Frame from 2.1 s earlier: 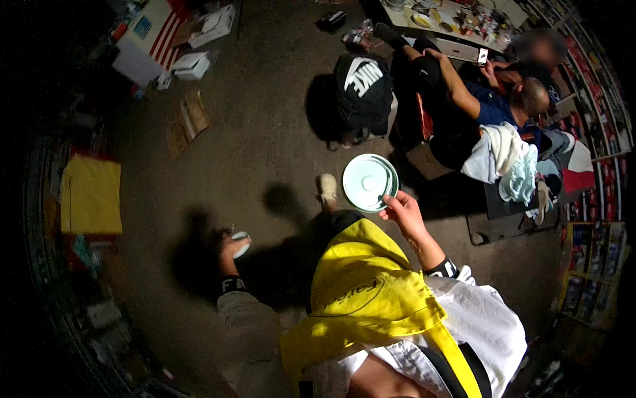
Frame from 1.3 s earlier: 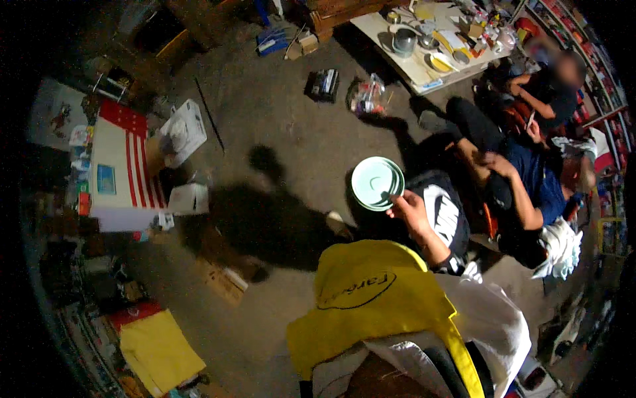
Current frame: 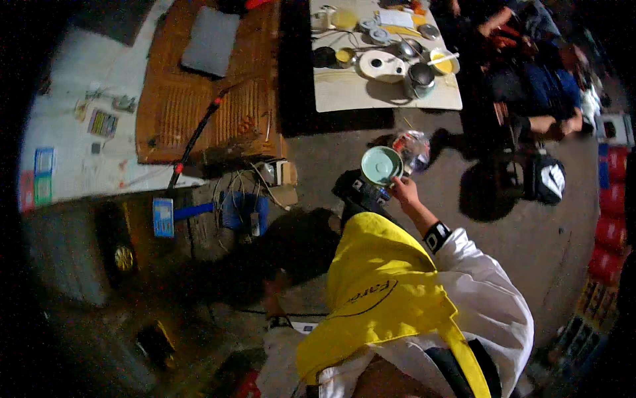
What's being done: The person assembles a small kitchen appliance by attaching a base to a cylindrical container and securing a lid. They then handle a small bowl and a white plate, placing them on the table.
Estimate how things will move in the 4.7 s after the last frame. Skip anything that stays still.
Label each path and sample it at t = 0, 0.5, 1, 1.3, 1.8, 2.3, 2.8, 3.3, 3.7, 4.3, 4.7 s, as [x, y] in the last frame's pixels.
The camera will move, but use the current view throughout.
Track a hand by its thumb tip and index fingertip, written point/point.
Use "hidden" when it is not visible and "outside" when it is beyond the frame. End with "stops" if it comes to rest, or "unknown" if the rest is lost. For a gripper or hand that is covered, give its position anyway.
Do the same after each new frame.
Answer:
mint green round lid: [382, 165] [351, 113] [345, 82] stops
gray lid with folding handle: hidden [274, 184] [319, 94] [339, 77] [372, 92] [348, 63] [349, 63] [348, 62] [352, 66] [349, 61] [348, 61]
left hand: [277, 273]/[261, 276] [280, 181]/[264, 175] [320, 102]/[315, 75] [335, 78]/[339, 54] [330, 77]/[330, 78] [339, 71]/[350, 73] [336, 57]/[351, 57] [339, 62]/[355, 64] [341, 67]/[355, 70] [342, 68]/[358, 75] [341, 66]/[358, 70]
right hand: [391, 176]/[390, 182] [355, 129]/[354, 133] [349, 101]/[344, 111] [347, 70]/[339, 83] [356, 88]/[380, 88] [347, 71]/[349, 50] [342, 70]/[354, 50] [347, 67]/[345, 49] [353, 71]/[339, 65] [348, 65]/[354, 44] [343, 66]/[355, 47]

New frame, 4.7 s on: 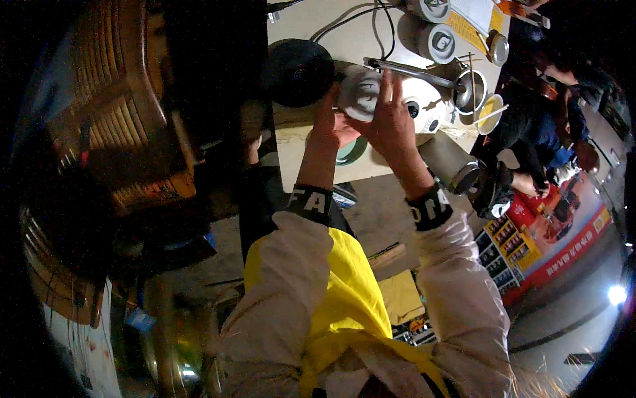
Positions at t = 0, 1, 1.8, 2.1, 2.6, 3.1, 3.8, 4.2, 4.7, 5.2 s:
gray lid with folding handle: [362, 96] [359, 96] [350, 93] [356, 94] [361, 95] [358, 68] [359, 103] [351, 108] [354, 93] [349, 90]
small steel soup container: [349, 87] [350, 88] [345, 92] [351, 91] [356, 94] [361, 76] [367, 105] [361, 109] [354, 91] [345, 86]
left hand: [334, 82]/[364, 90] [302, 148]/[303, 100] [331, 99]/[348, 54] [331, 100]/[353, 58] [342, 122]/[385, 87] [346, 90]/[379, 41] [353, 132]/[394, 73] [354, 141]/[398, 84] [341, 112]/[377, 74] [317, 184]/[321, 138]
right hand: [350, 114]/[389, 68] [362, 127]/[393, 96] [361, 101]/[368, 66] [352, 120]/[386, 73] [339, 121]/[382, 92] [349, 98]/[381, 84] [390, 119]/[355, 93] [378, 110]/[339, 89] [338, 223]/[326, 210] [319, 272]/[313, 257]

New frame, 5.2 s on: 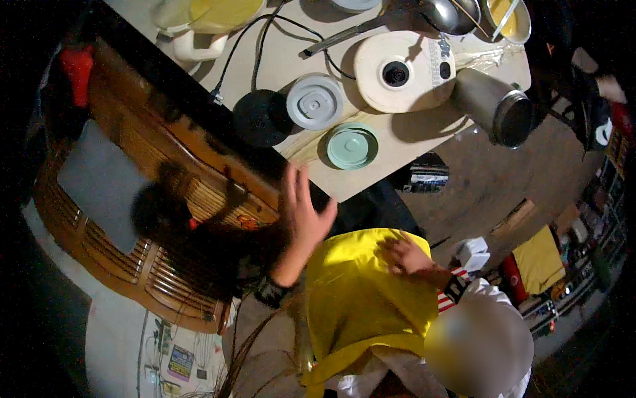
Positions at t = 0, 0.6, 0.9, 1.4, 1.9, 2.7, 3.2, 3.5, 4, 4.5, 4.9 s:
gray lid with folding handle: [315, 101] [315, 98] [318, 96] [481, 153] [507, 123] [480, 109] [500, 119] [518, 130] [536, 152] [528, 242] [486, 280]
small steel soup container: [315, 99] [315, 99] [315, 99] [458, 137] [499, 112] [496, 112] [494, 112] [508, 117] [523, 132] [524, 234] [485, 274]
left hand: [334, 197]/[307, 162] [347, 272]/[350, 257] [348, 276]/[342, 256] [341, 272]/[335, 251] [372, 263]/[366, 246] [398, 257]/[389, 242] [402, 248]/[390, 237] [438, 205]/[429, 190] [498, 178]/[507, 133] [504, 249]/[543, 223] [469, 291]/[495, 265]
right hand: [390, 269]/[381, 254] [325, 103]/[316, 89] [322, 110]/[323, 99] [475, 165]/[489, 164] [511, 134]/[514, 134] [481, 112]/[478, 113] [503, 130]/[505, 133] [521, 144]/[521, 137] [537, 166]/[540, 159] [529, 253]/[528, 248] [491, 285]/[488, 283]

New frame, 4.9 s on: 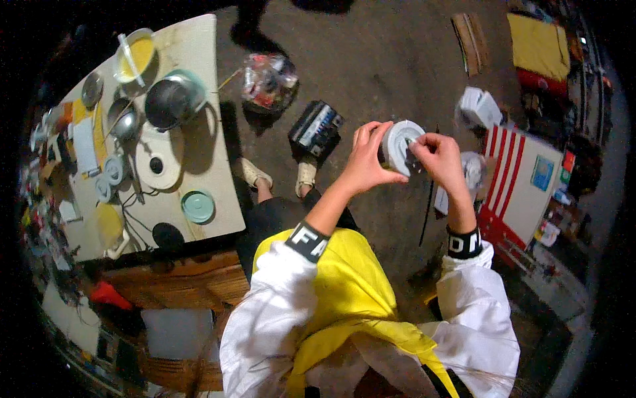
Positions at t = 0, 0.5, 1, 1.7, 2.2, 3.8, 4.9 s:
gray lid with folding handle: [405, 148] [445, 190] [452, 185] [430, 165] [421, 162] [366, 164] [191, 178]
small steel soup container: [390, 147] [440, 199] [445, 194] [415, 157] [402, 159] [356, 158] hidden
left hand: [402, 180]/[389, 124] [445, 206]/[436, 181] [450, 203]/[442, 172] [393, 168]/[388, 173] [393, 151]/[400, 149] [335, 226]/[308, 202] [198, 133]/[159, 122]
right hand: [413, 146]/[416, 147] [448, 181]/[453, 188] [456, 179]/[458, 187] [433, 167]/[435, 173] [411, 189]/[438, 145] [374, 163]/[375, 155] [206, 114]/[200, 75]

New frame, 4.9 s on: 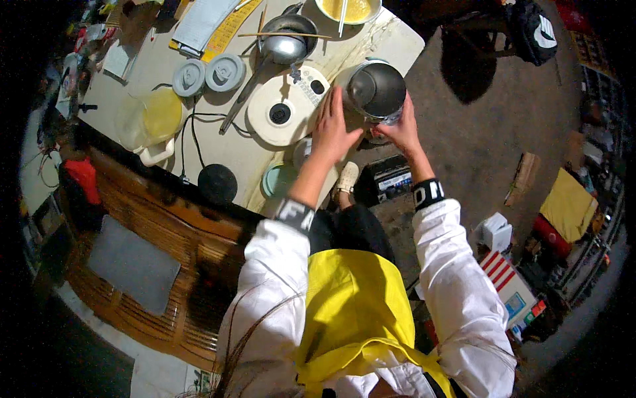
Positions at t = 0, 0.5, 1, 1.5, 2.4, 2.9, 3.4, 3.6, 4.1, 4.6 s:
tall steel thermos: [374, 92] [417, 142] [478, 252] [466, 285] [459, 315] [454, 304] [432, 205] [404, 134] [379, 101] [367, 102]
left hand: [356, 130]/[336, 87] [391, 170]/[382, 111] [435, 258]/[460, 208] [467, 280]/[487, 263] [460, 288]/[459, 289] [453, 305]/[461, 266] [406, 212]/[391, 156] [386, 156]/[363, 107] [371, 128]/[340, 92] [380, 265]/[365, 260]
right hand: [374, 121]/[399, 89] [396, 175]/[427, 131] [430, 266]/[473, 239] [454, 274]/[455, 259] [450, 325]/[451, 308] [449, 296]/[439, 277] [411, 218]/[437, 168] [397, 157]/[415, 110] [386, 126]/[394, 83] [428, 251]/[431, 234]

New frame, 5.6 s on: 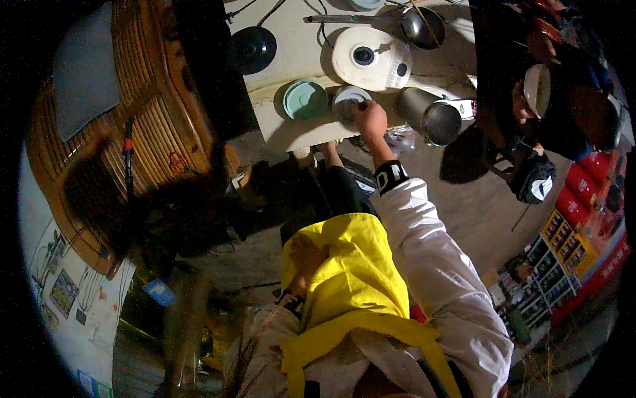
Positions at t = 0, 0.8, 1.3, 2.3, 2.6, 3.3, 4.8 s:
gray lid with folding handle: [351, 103] [459, 136] [427, 117] hidden hidden hidden [423, 117]
small steel soup container: [347, 104] [454, 120] hidden hidden hidden hidden hidden
small container with gray lid: [366, 3] [366, 3] [366, 3] [366, 3] [367, 0] [381, 58] [369, 105]
small container with gray lid: outside outside outside outside outside outside [366, 139]
left hand: [316, 257]/[299, 250] [308, 243]/[289, 233] [313, 234]/[291, 225] [273, 205]/[248, 187] [249, 196]/[233, 187] outside [360, 153]/[357, 144]
right hand: [350, 108]/[361, 108] [450, 141]/[454, 147] [422, 120]/[427, 125] [362, 32]/[374, 35] outside/[373, 7] [372, 66]/[378, 76] [371, 143]/[356, 126]

